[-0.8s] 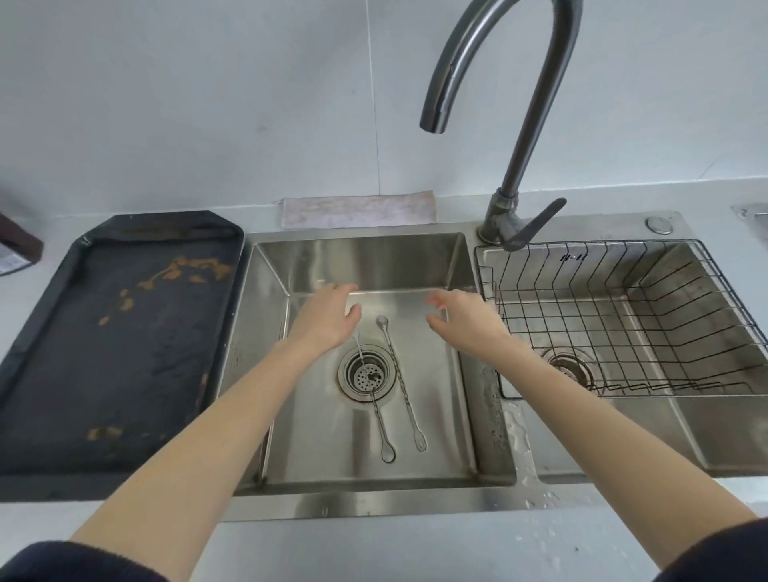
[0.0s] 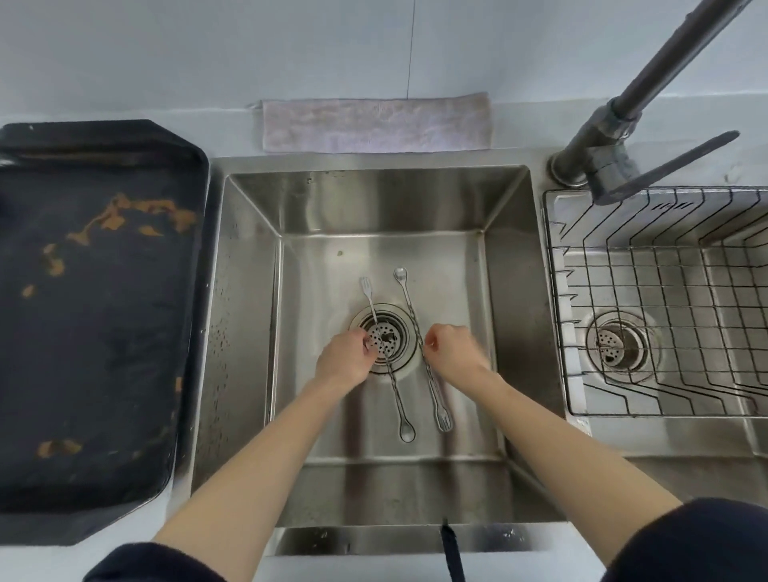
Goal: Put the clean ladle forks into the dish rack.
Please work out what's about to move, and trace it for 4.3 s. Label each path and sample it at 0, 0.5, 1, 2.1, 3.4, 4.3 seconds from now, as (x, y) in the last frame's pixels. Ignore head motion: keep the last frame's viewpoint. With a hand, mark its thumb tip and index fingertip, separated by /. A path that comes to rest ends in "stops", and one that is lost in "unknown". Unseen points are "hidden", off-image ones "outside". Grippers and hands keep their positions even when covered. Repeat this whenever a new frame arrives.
long twisted metal ladle fork: (388, 359) (387, 357) (387, 357) (382, 327) (544, 330) (556, 309)
long twisted metal ladle fork: (422, 349) (422, 347) (420, 347) (437, 318) (753, 302) (654, 295)
left hand: (374, 343)/(368, 342) (391, 349)/(376, 352) (382, 346)/(379, 347) (380, 318)/(380, 313) (544, 301)/(535, 290) (547, 281)/(545, 279)
right hand: (432, 342)/(428, 340) (425, 342)/(431, 338) (422, 346)/(429, 340) (441, 328)/(436, 320) outside/(749, 293) (679, 288)/(652, 285)

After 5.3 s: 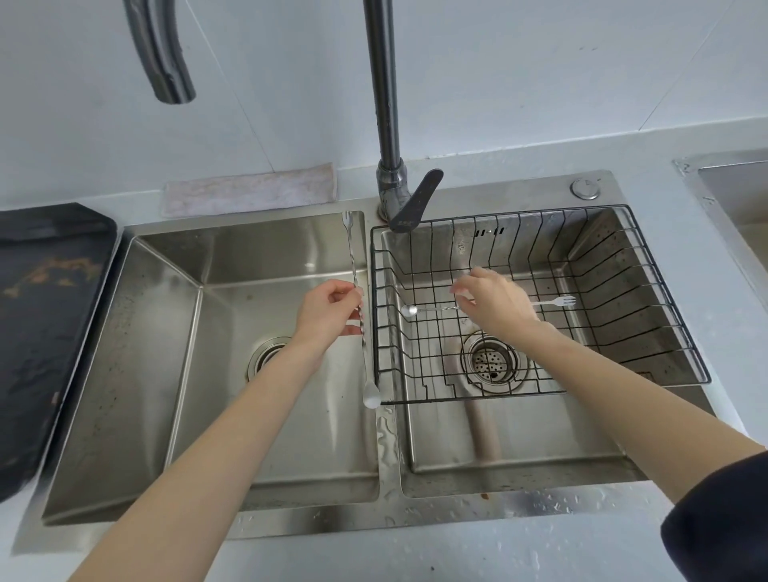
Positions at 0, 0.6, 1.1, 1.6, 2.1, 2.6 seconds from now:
long twisted metal ladle fork: (359, 310) (377, 305) (466, 295) (505, 328) (495, 342) (497, 341)
left hand: (359, 288)/(362, 287) (370, 290)/(370, 286) (403, 312)/(391, 281) (404, 338)/(399, 296) (402, 344)/(397, 305) (403, 341)/(396, 302)
right hand: (460, 289)/(454, 286) (379, 315)/(381, 308) (486, 299)/(471, 299) (527, 318)/(520, 315) (512, 330)/(506, 329) (514, 330)/(508, 330)

